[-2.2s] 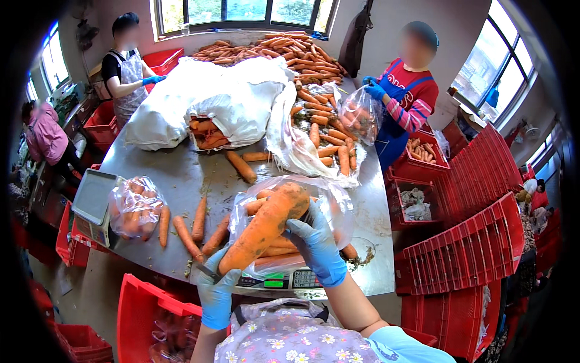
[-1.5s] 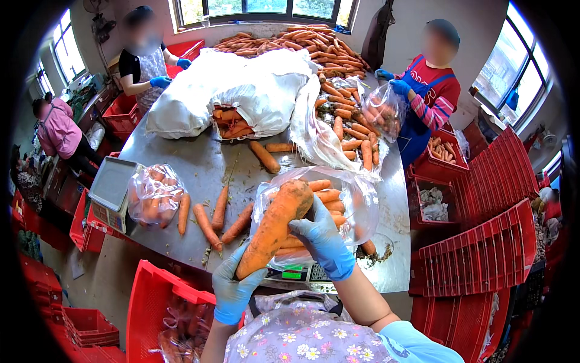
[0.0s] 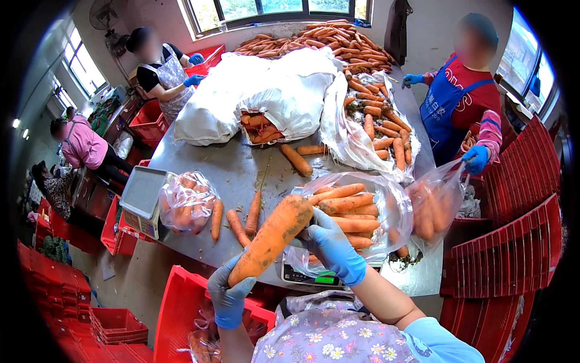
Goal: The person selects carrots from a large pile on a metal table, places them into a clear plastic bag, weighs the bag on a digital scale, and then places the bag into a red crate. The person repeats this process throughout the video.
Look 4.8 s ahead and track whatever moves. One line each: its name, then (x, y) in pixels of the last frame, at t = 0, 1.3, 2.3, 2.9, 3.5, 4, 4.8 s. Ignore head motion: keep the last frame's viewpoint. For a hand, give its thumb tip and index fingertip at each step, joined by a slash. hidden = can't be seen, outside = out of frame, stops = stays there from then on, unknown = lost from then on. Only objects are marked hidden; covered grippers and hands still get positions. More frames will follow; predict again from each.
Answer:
large thick carrot: (272, 240) (268, 250) (283, 247) (284, 265) (342, 208) (351, 206) (351, 206)
small knife: hidden (208, 276) hidden hidden (245, 240) (256, 251) hidden
left hand: (252, 281)/(243, 255) (250, 277)/(223, 243) (226, 247)/(226, 234) (243, 249)/(247, 238) (250, 241)/(255, 235) (260, 250)/(264, 247) (292, 248)/(286, 241)
right hand: (299, 226)/(292, 208) (317, 238)/(299, 211) (298, 279)/(298, 249) (305, 280)/(299, 252) (363, 215)/(352, 196) (376, 233)/(369, 217) (400, 224)/(420, 207)

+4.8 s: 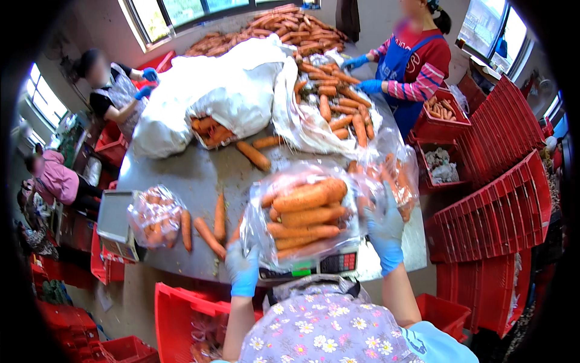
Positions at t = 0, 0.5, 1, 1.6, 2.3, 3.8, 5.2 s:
clear plastic bag of carrots: (304, 214) (300, 216) (318, 220) (281, 223) (315, 210) (305, 209) (211, 355)
left hand: (258, 248)/(251, 241) (256, 207)/(265, 206) (280, 169)/(292, 154) (313, 196)/(317, 183) (282, 210)/(283, 205) (288, 237)/(284, 232) (195, 362)/outside
right hand: (364, 207)/(384, 185) (357, 180)/(359, 155) (383, 192)/(386, 129) (319, 192)/(323, 141) (364, 175)/(353, 163) (347, 173)/(344, 161) (285, 288)/(269, 278)

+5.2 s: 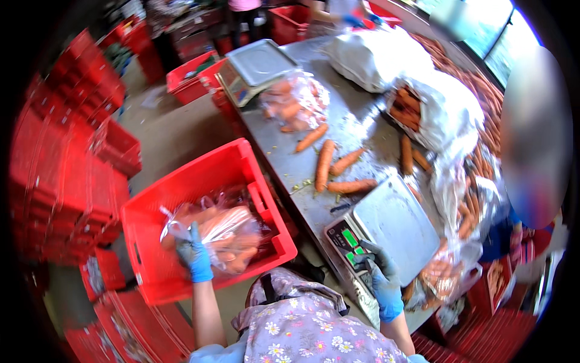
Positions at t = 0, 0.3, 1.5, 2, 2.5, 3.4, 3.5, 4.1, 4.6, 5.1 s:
clear plastic bag of carrots: (216, 236) (237, 237) hidden hidden hidden hidden hidden hidden hidden hidden
clear plastic bag of carrots: (446, 274) (446, 274) (445, 273) (444, 275) (485, 289) (423, 219) (414, 220) (430, 225) (422, 233) (405, 224)
left hand: (193, 225)/(194, 231) (221, 234)/(216, 241) (437, 282)/(443, 276) (469, 256)/(471, 248) (518, 244)/(512, 253) (415, 158)/(420, 156) (400, 172)/(406, 170) (420, 159)/(426, 157) (439, 218)/(450, 205) (422, 200)/(422, 189)
right hand: (367, 263)/(364, 244) (320, 282)/(318, 267) (450, 285)/(448, 285) (461, 299)/(459, 294) (485, 350)/(488, 342) (485, 254)/(479, 247) (475, 252)/(469, 243) (497, 247)/(491, 242) (466, 260)/(463, 254) (464, 252)/(461, 247)

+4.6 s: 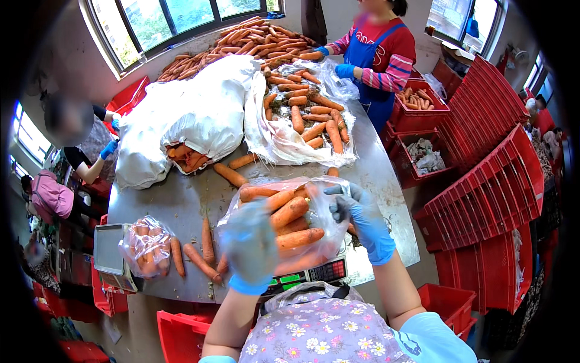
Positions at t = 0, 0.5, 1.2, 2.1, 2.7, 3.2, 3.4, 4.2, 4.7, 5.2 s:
small knife: hidden hidden hidden hidden hidden (224, 278) (224, 277) (225, 273) (225, 271) (217, 267)
clear plastic bag of carrots: (288, 223) (282, 223) (281, 226) (278, 232) (269, 222) stops
large carrot with dark marks: hidden (276, 188) (265, 193) (232, 201) (259, 241) (272, 238) (288, 236) (259, 260) (247, 272) (257, 237)
left hand: (264, 221)/(253, 208) (268, 194)/(260, 186) (256, 200)/(252, 187) (195, 200)/(188, 197) (199, 225)/(208, 211) (185, 242)/(187, 238) (236, 264)/(234, 265) (215, 271)/(213, 265) (224, 280)/(220, 269) (223, 271)/(233, 270)
right hand: (340, 193)/(333, 192) (327, 195)/(322, 192) (315, 195)/(312, 188) (309, 202)/(315, 189) (291, 232)/(269, 251) (281, 263)/(275, 255) (277, 263)/(271, 245) (257, 280)/(255, 253) (249, 292)/(240, 265) (257, 236)/(248, 220)

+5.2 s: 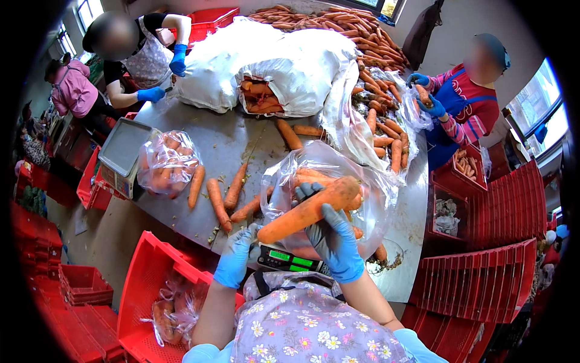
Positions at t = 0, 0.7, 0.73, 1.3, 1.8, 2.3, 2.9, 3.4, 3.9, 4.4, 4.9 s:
small knife: (251, 220) (240, 210) (243, 211) (238, 226) (256, 208) (250, 215) (251, 211) (246, 211) (271, 237) hidden hidden
clear plastic bag of carrots: (326, 200) (326, 200) (326, 200) (326, 200) (321, 207) (332, 211) (323, 212) stops
large carrot with dark marks: (310, 210) (338, 201) (328, 201) (326, 211) (334, 211) stops
long carrot: hidden hidden hidden hidden hidden (339, 250) (314, 252) (376, 233) (341, 242) (235, 210) (248, 189)
left hand: (252, 226)/(262, 229) (250, 221)/(254, 219) (252, 221)/(255, 220) (249, 232)/(253, 226) (273, 212)/(271, 204) (266, 222)/(267, 220) (267, 219)/(267, 215) (258, 216)/(258, 208) (264, 248)/(274, 240) (225, 228)/(227, 229) (241, 186)/(237, 186)
right hand: (325, 210)/(314, 189) (334, 211)/(339, 186) (333, 211)/(334, 188) (342, 215)/(343, 202) (326, 243)/(329, 244) (309, 244)/(306, 230) (323, 252)/(324, 248) (380, 234)/(386, 221) (371, 235)/(366, 223) (354, 240)/(345, 224) (348, 226)/(341, 217)

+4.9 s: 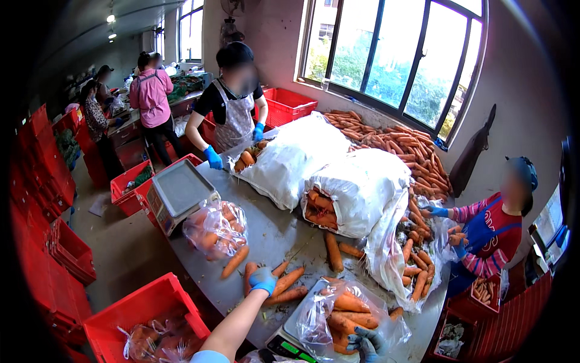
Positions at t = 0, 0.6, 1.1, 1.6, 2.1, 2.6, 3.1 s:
small knife: hidden hidden (256, 278) (260, 304) (269, 311) (257, 323) (276, 326)
tapered carrot with thin root: (277, 270) (266, 261) (284, 282) (308, 336) (319, 333) (283, 352) (298, 354)
left hand: (275, 276)/(271, 275) (271, 266)/(264, 261) (266, 274)/(272, 283) (271, 303)/(284, 303) (280, 315)/(290, 315) (269, 336)/(276, 325) (288, 335)/(294, 332)
right hand: (365, 340)/(361, 333) (361, 340)/(356, 333) (307, 337)/(307, 326) (306, 345)/(321, 322) (316, 332)/(336, 316) (274, 358)/(279, 336) (279, 359)/(285, 335)

